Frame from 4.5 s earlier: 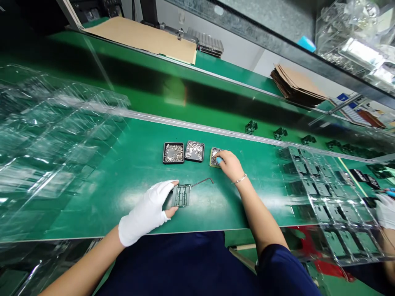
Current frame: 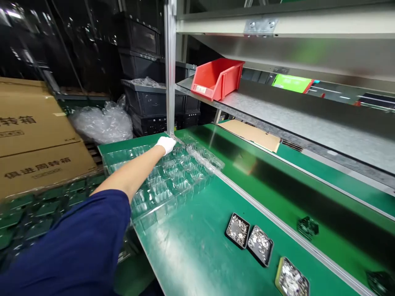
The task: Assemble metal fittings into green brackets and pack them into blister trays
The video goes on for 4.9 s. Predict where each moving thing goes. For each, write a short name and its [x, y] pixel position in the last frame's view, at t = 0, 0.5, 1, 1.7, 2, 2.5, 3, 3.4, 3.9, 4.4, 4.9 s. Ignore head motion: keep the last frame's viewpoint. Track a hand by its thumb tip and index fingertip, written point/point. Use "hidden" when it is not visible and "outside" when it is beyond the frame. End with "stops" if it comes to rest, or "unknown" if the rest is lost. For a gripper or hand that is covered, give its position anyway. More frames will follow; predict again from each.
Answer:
green plastic bracket: hidden hidden [208, 151] outside [233, 295] stops
left hand: [178, 148]/[176, 145] [180, 144]/[178, 142] [206, 145]/[208, 143] [261, 266]/[251, 262] [231, 221]/[230, 224] [233, 230]/[231, 231] [235, 224]/[232, 225] [230, 222]/[229, 220] [232, 224]/[230, 222] [238, 221]/[234, 225] [246, 291]/outside

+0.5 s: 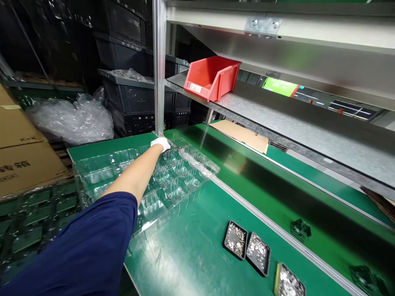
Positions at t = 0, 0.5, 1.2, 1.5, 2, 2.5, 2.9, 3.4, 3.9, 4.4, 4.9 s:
green plastic bracket: hidden [205, 157] outside outside outside outside outside outside outside outside outside
left hand: [171, 146]/[168, 144] [201, 149]/[203, 147] [266, 283]/[254, 277] [229, 229]/[228, 232] [230, 238]/[228, 239] [233, 232]/[229, 233] [228, 230]/[225, 227] [229, 232]/[227, 230] [236, 230]/[232, 234] outside outside/[233, 274]

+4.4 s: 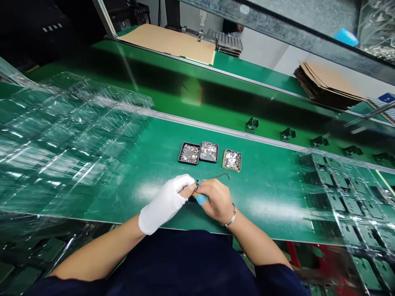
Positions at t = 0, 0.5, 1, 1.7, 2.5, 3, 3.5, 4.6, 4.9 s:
green plastic bracket: [193, 194] [189, 190] [191, 193] [190, 193] [190, 189] [190, 186] [187, 188] [192, 187] [193, 192]
black hex key: [220, 175] [220, 175] [220, 175] [220, 175] [203, 180] [220, 177] stops
left hand: [195, 183]/[189, 193] [192, 200]/[189, 172] [193, 196]/[195, 182] [191, 191]/[197, 179] [193, 190]/[192, 177] [187, 188]/[184, 172] [182, 175]/[186, 177] [196, 191]/[195, 178] [196, 195]/[196, 181]
right hand: [198, 194]/[193, 193] [210, 180]/[208, 183] [199, 189]/[197, 191] [200, 187]/[197, 189] [209, 171]/[206, 169] [213, 153]/[210, 154] [209, 159]/[204, 161] [201, 183]/[199, 186] [202, 184]/[199, 186]

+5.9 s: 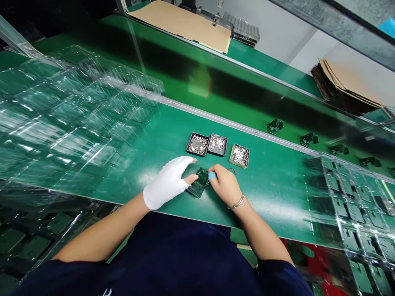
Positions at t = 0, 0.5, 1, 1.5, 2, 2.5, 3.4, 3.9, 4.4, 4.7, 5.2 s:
black hex key: [231, 169] [211, 172] [208, 172] [208, 176] [213, 176] [218, 177] stops
left hand: [197, 175]/[197, 163] [191, 186]/[194, 167] [191, 186]/[193, 169] [191, 187]/[193, 169] [197, 190]/[195, 166] [195, 189]/[202, 172] [196, 180]/[199, 165] [211, 176]/[216, 167] [208, 173]/[203, 178] [200, 174]/[204, 167] [202, 176]/[205, 173]
right hand: [211, 175]/[206, 173] [222, 177]/[215, 176] [213, 182]/[205, 180] [214, 186]/[206, 184] [211, 179]/[212, 180] [241, 161]/[234, 159] [245, 156]/[240, 154] [246, 154]/[242, 150] [213, 177]/[210, 176] [212, 175]/[210, 176] [206, 178]/[203, 179]

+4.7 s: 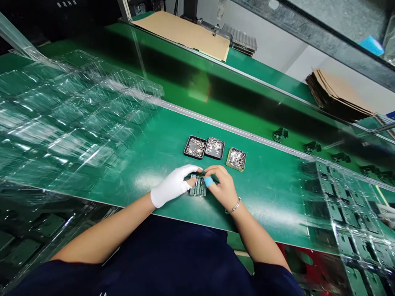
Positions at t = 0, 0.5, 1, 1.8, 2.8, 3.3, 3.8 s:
green plastic bracket: [197, 186] [197, 186] [198, 186] [198, 186] [202, 184] [263, 125] [266, 124]
left hand: [196, 176]/[201, 170] [198, 178]/[202, 175] [196, 178]/[200, 173] [194, 178]/[199, 172] [179, 163]/[179, 156] unknown
right hand: [208, 177]/[206, 178] [203, 180]/[200, 181] [201, 179]/[201, 181] [201, 178]/[201, 181] [200, 193]/[206, 165] [259, 121]/[260, 122] [277, 131]/[267, 133]

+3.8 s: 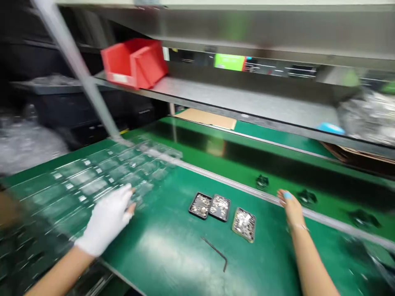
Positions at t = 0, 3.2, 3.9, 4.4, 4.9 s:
green plastic bracket: hidden [196, 263] [188, 277] stops
black hex key: [216, 251] hidden [205, 245] [210, 238] [209, 238]
left hand: [137, 205]/[137, 198] [180, 267]/[179, 273] [198, 206]/[197, 208] [199, 207]/[198, 209] [200, 201]/[198, 202]
right hand: [283, 189]/[275, 191] [191, 278]/[193, 238] [212, 252]/[210, 250] [215, 246]/[213, 242] [216, 245]/[212, 242]

